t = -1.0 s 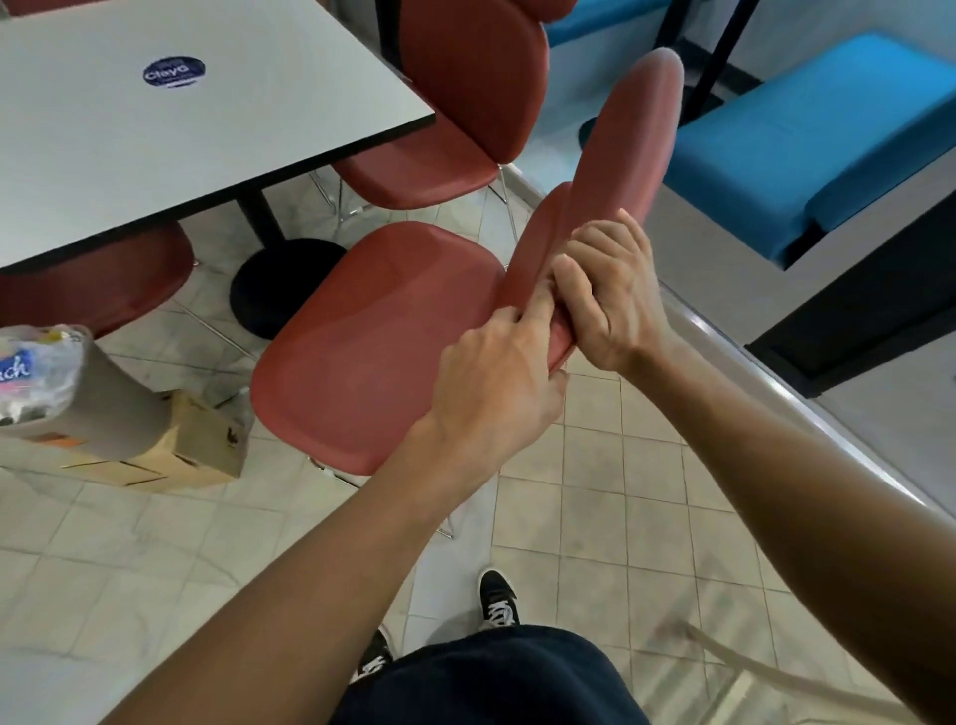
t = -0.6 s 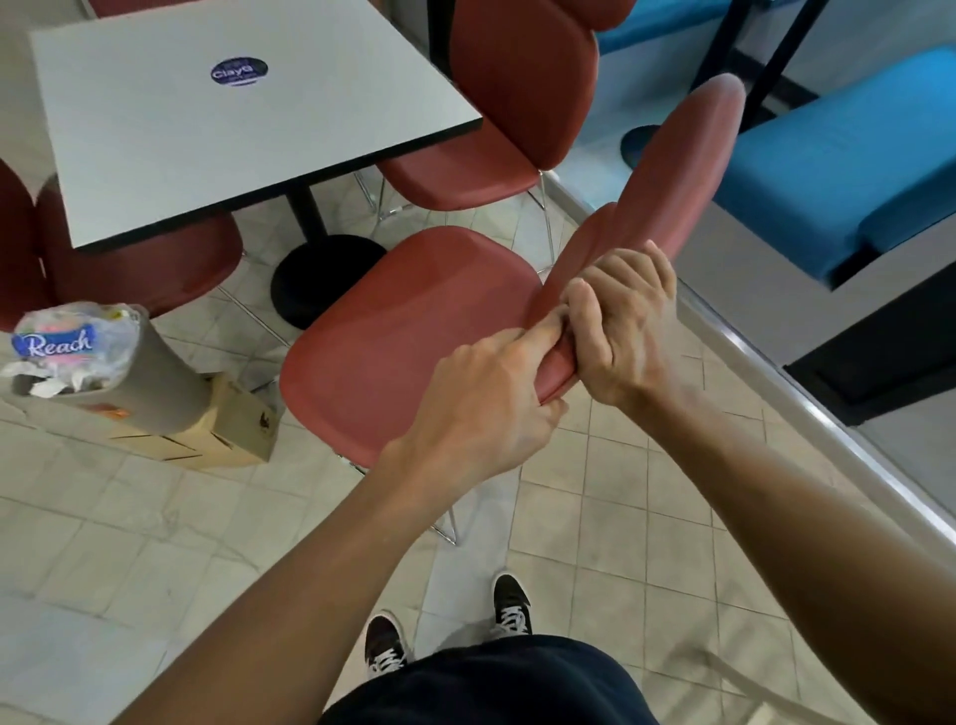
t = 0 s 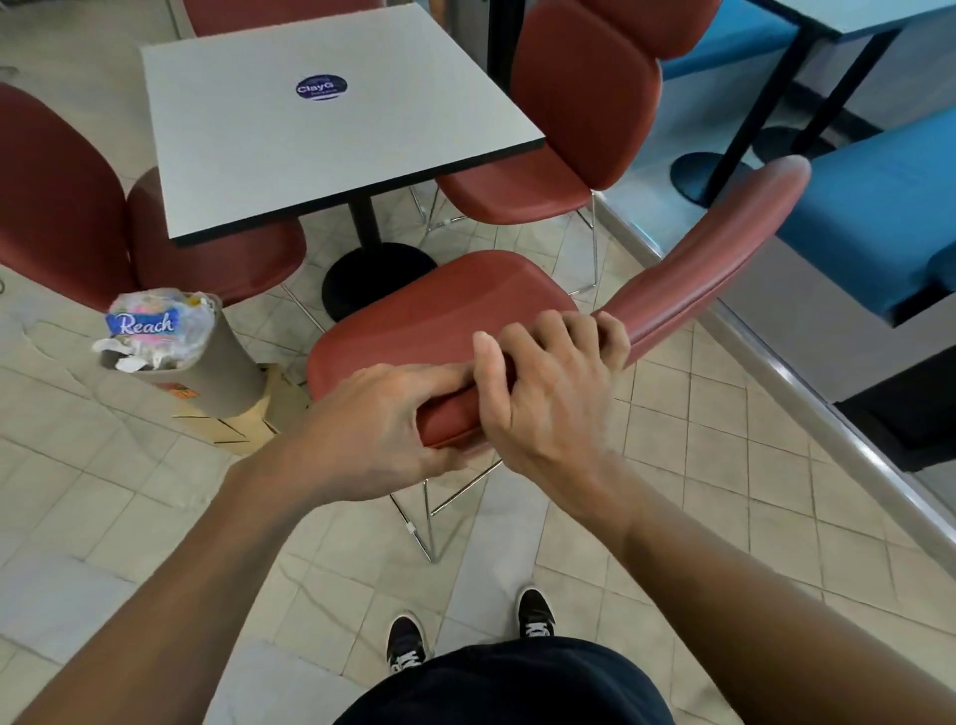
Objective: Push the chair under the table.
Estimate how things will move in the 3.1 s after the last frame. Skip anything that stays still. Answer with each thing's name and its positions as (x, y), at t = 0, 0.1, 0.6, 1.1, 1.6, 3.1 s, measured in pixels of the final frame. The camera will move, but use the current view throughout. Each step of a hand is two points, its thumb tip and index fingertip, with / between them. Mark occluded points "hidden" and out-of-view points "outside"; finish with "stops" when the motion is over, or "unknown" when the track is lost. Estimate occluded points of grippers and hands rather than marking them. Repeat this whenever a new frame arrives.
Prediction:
red padded chair with chrome legs: (515, 344) (508, 339) (530, 350) (484, 313) (438, 277) (426, 292)
left hand: (486, 452)/(500, 377) (455, 466)/(471, 388) (506, 356)/(494, 360) (447, 313)/(443, 345) (367, 252)/(369, 296) (367, 253)/(362, 299)
right hand: (495, 327)/(511, 367) (462, 339)/(483, 376) (581, 310)/(579, 318) (550, 265)/(562, 301) (478, 229)/(497, 264) (468, 240)/(477, 264)

